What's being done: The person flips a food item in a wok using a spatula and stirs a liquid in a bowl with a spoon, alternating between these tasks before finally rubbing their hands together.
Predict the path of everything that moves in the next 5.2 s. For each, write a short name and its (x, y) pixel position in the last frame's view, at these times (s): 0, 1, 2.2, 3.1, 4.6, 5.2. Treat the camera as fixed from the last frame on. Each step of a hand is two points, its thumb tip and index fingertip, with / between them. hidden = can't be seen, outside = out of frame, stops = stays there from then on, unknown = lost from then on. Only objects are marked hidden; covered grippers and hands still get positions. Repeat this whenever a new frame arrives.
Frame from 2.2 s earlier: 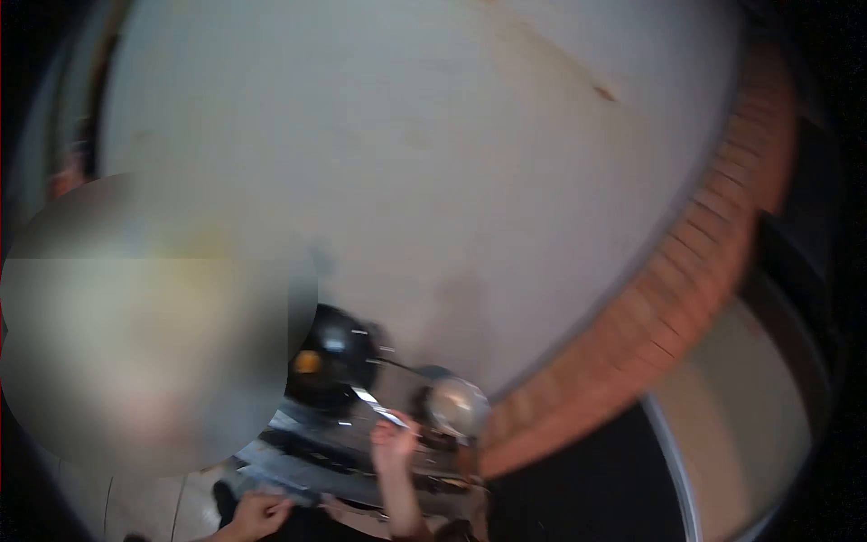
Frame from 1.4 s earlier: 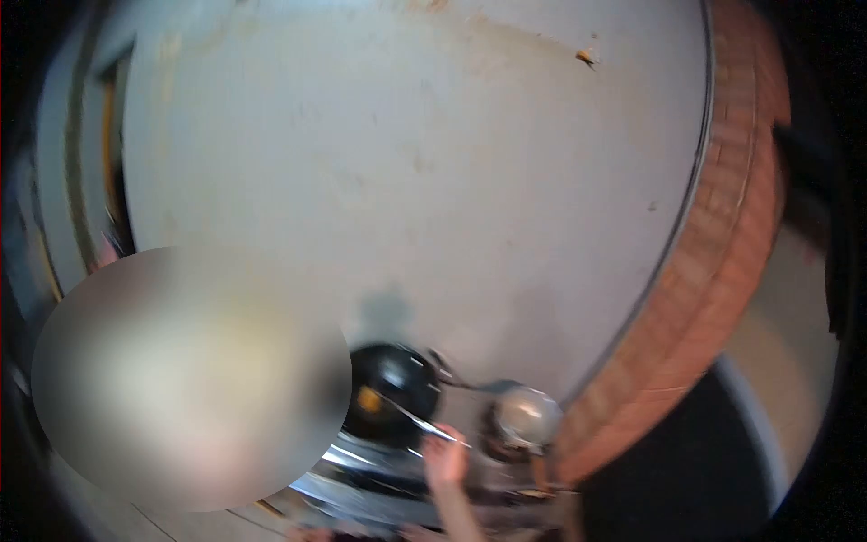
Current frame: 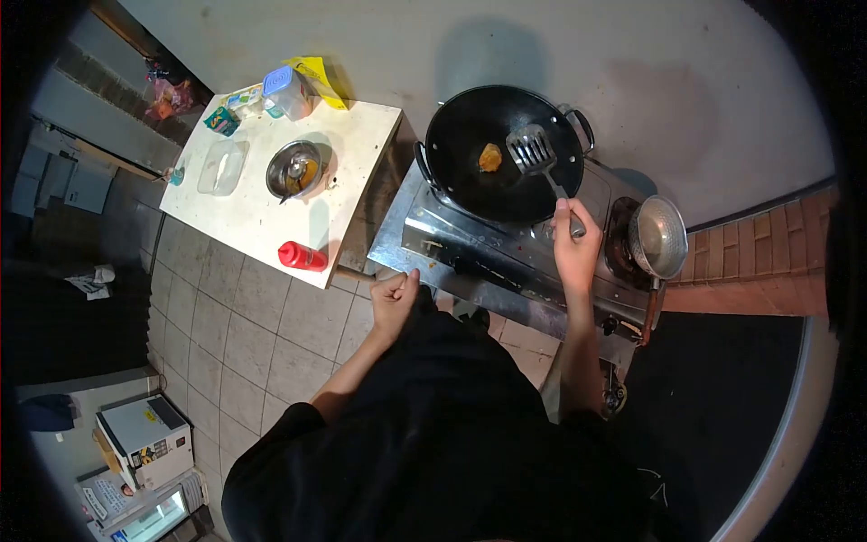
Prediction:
slotted metal spatula: (549, 178) (501, 135) (540, 163) (522, 146) (534, 155) (541, 166)
golden fried food piece: (490, 159) (480, 150) (487, 142) (471, 126) (482, 149) (481, 150)
left hand: (417, 271)/(397, 300) (380, 183)/(362, 209) unknown
right hand: (562, 203)/(559, 216) (515, 159)/(524, 174) (548, 171)/(555, 183) (561, 126)/(565, 145) (547, 152)/(552, 164) (551, 161)/(560, 170)

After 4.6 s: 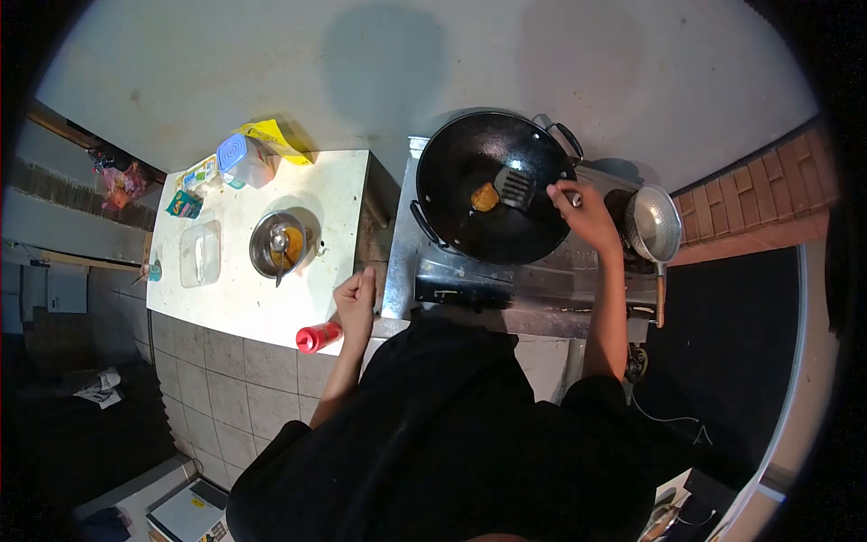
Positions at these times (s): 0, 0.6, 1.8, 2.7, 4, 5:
slotted metal spatula: (536, 192) (548, 206) (527, 218) (525, 205) (513, 208) (514, 224)
left hand: (370, 269)/(367, 300) (374, 277)/(363, 308) (380, 286)/(374, 315) (373, 284)/(373, 315) (375, 289)/(372, 319) (446, 325)/(466, 314)
right hand: (551, 189)/(554, 197) (560, 202)/(566, 204) (545, 226)/(550, 241) (543, 204)/(544, 222) (518, 197)/(531, 207) (563, 338)/(589, 309)

